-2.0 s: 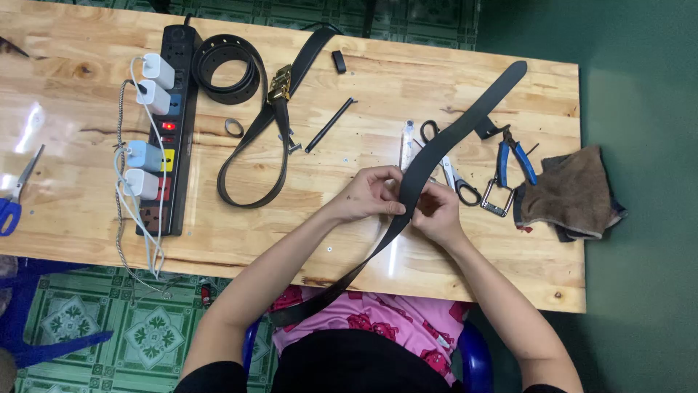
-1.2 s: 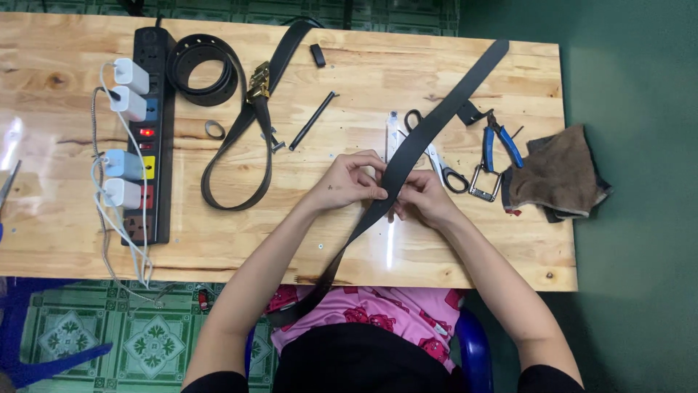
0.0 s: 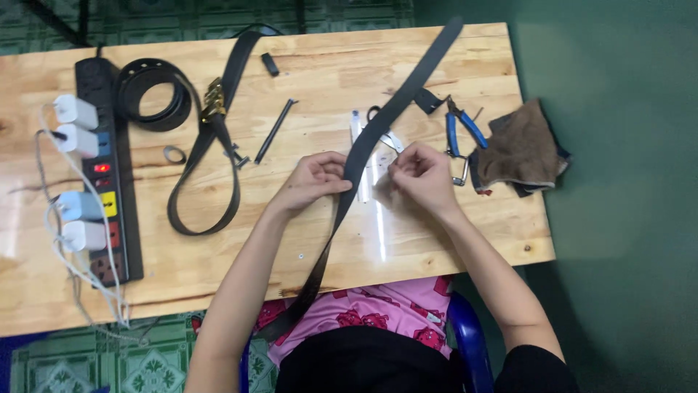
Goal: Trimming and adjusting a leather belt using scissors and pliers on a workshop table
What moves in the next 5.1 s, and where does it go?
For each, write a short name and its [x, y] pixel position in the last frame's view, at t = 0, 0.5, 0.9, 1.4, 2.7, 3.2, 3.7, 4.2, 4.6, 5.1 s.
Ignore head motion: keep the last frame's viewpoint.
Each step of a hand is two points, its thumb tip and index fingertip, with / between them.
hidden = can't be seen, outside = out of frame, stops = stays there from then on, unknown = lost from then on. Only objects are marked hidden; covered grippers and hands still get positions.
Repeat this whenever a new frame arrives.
black leather belt strap without buckle: [350, 181] [302, 150] [340, 168] [345, 166] [331, 125] [337, 119] [338, 122] stops
blue-handled cutting pliers: [460, 123] [460, 123] [460, 123] [456, 120] [357, 132] [358, 132] [357, 137] [358, 137] [363, 131] [366, 129]
left hand: [347, 188]/[352, 165] [304, 145]/[286, 115] [353, 174]/[346, 142] [353, 177]/[335, 142] [334, 124]/[328, 126] [335, 127]/[333, 122] [338, 129]/[334, 122] [340, 130]/[338, 123] [344, 129]/[342, 124] [344, 134]/[343, 123]
right hand: [391, 170]/[397, 165] [455, 169]/[447, 164] [455, 161]/[457, 160] [447, 138]/[466, 132] [352, 142]/[358, 111] [351, 143]/[358, 112] [350, 143]/[358, 116] [353, 143]/[362, 119] [354, 137]/[362, 110] [359, 136]/[362, 108]

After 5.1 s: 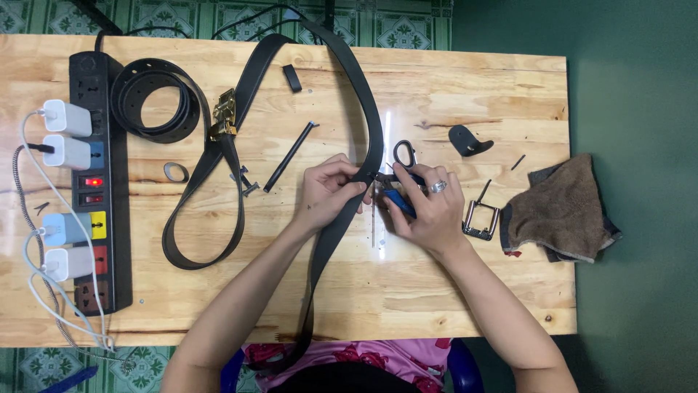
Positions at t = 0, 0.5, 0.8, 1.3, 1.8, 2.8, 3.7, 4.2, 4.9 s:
blue-handled cutting pliers: [396, 194] [395, 198] [395, 201] [398, 198] [398, 199] [395, 198] [388, 200] [382, 209] [382, 207]
left hand: [368, 183]/[368, 172] [365, 192]/[365, 186] [365, 192]/[365, 188] [366, 188]/[367, 180] [368, 191]/[369, 182] [374, 191]/[372, 173] [366, 180]/[360, 164] [363, 185]/[363, 180] [366, 189]/[367, 189]
right hand: [386, 197]/[394, 165] [385, 197]/[390, 171] [386, 196]/[392, 172] [383, 198]/[394, 171] [383, 197]/[392, 171] [381, 194]/[391, 168] [376, 198]/[384, 173] [371, 207]/[378, 178] [375, 213]/[376, 180]

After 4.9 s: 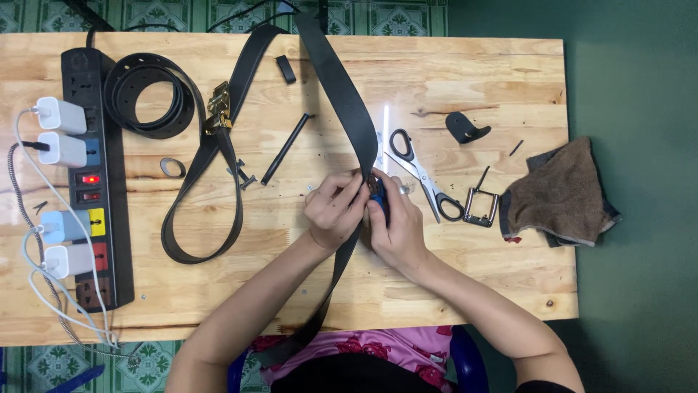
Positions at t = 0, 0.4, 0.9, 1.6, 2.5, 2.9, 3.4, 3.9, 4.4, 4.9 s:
blue-handled cutting pliers: [378, 194] [378, 194] [377, 194] [393, 191] [396, 191] [396, 191] [414, 181] [409, 182] [408, 179] [403, 179]
left hand: [362, 177]/[363, 177] [363, 179]/[364, 178] [368, 181]/[372, 177] [364, 170]/[358, 150] [371, 179]/[368, 163] [368, 181]/[368, 162] [373, 183]/[372, 171] [379, 192]/[367, 180] [378, 195]/[358, 165] [362, 167]/[356, 147]
right hand: [372, 200]/[372, 168] [375, 201]/[371, 179] [383, 203]/[365, 189] [380, 192]/[394, 160] [384, 192]/[395, 159] [386, 191]/[394, 158] [405, 180]/[408, 151] [396, 183]/[400, 154] stops

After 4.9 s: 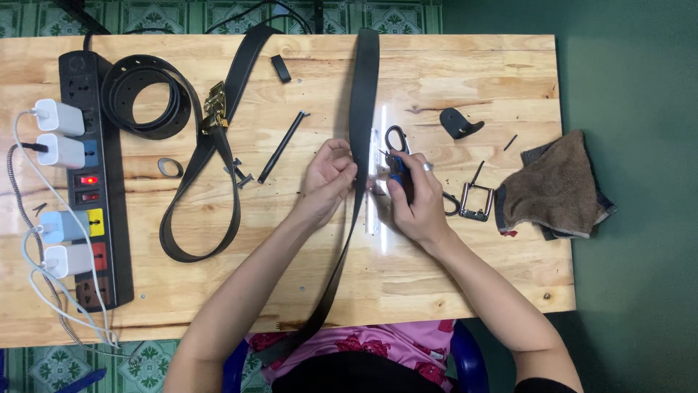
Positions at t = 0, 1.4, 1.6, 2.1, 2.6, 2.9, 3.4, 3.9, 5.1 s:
black leather belt strap without buckle: [361, 169] [361, 172] [359, 167] [353, 168] [347, 173] [346, 173] [347, 174] [339, 178] [350, 178]
blue-handled cutting pliers: [398, 174] [398, 178] [392, 186] [384, 194] [373, 206] [372, 209] [371, 213] [364, 219] [400, 192]
left hand: [357, 163]/[351, 144] [371, 179]/[367, 173] [366, 173]/[362, 168] [359, 164]/[360, 163] [357, 165]/[358, 164] [357, 165]/[357, 166] [350, 163]/[349, 161] [362, 177]/[352, 161] [371, 184]/[360, 159]
right hand: [391, 179]/[391, 152] [390, 183]/[392, 153] [381, 188]/[384, 158] [375, 189]/[380, 160] [369, 193]/[374, 168] [370, 193]/[375, 169] [370, 193]/[375, 170] [361, 198]/[371, 173] [395, 178]/[399, 150]

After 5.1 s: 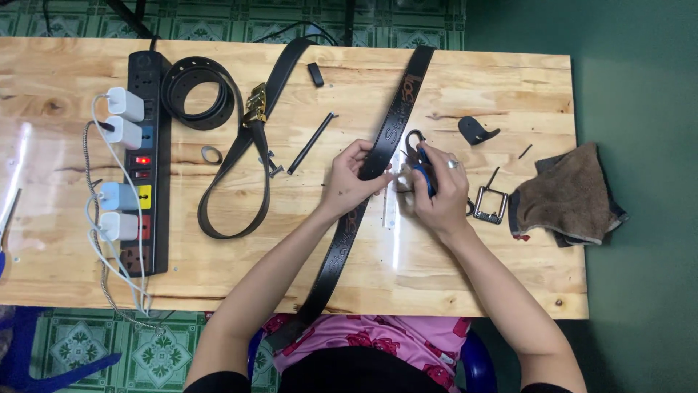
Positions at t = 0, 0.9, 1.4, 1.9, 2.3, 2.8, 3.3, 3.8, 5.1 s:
blue-handled cutting pliers: [421, 170] [409, 184] [406, 183] [433, 175] [458, 152] [467, 155] stops
black-handled scissors: [418, 143] [418, 143] [418, 143] [418, 143] [418, 143] [429, 163] [416, 171] [412, 168] [420, 202]
left hand: [392, 176]/[383, 152] [381, 166]/[385, 151] [385, 165]/[391, 149] [377, 162]/[380, 152] [375, 157]/[375, 157] [363, 158]/[374, 157] [365, 155]/[378, 153] [373, 157]/[384, 150] [374, 161]/[388, 145]
right hand: [415, 168]/[420, 143] [399, 178]/[408, 160] [407, 179]/[413, 175] [424, 167]/[436, 162] [454, 163]/[462, 149] [428, 171]/[439, 165] [422, 164]/[421, 175] [421, 170]/[420, 177] [516, 207]/[514, 210]

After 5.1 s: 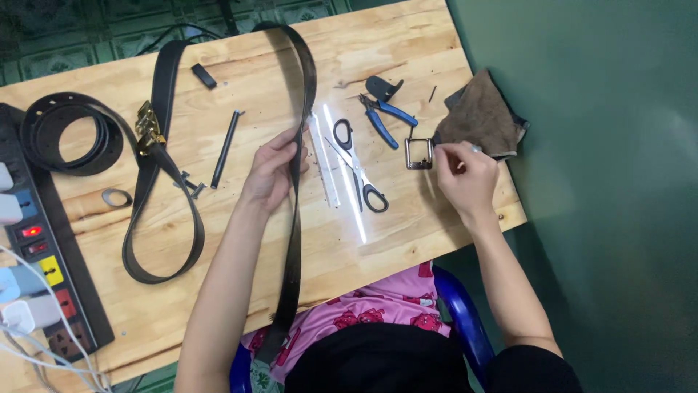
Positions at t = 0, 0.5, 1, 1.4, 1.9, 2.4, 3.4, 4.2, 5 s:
black leather belt strap without buckle: [298, 151] [297, 155] [306, 161] [309, 158] [310, 155] [309, 157] [316, 162] [317, 158] [319, 154]
thin metal buckle prong: [411, 132] [411, 132] [411, 123] [325, 145] [320, 156] hidden hidden hidden [332, 143]
left hand: [297, 148]/[306, 128] [298, 147]/[292, 132] [317, 162]/[304, 134] [315, 159]/[302, 130] [318, 159]/[306, 131] [316, 158]/[309, 133] [315, 160]/[316, 140] [318, 164]/[315, 141] [321, 155]/[299, 136]
right hand: [437, 148]/[436, 151] [429, 163]/[424, 161] [419, 144]/[416, 140] [330, 154]/[326, 147] [323, 155]/[321, 150] [323, 153]/[321, 151] [321, 155]/[341, 160] [316, 153]/[346, 172] [336, 146]/[344, 140]

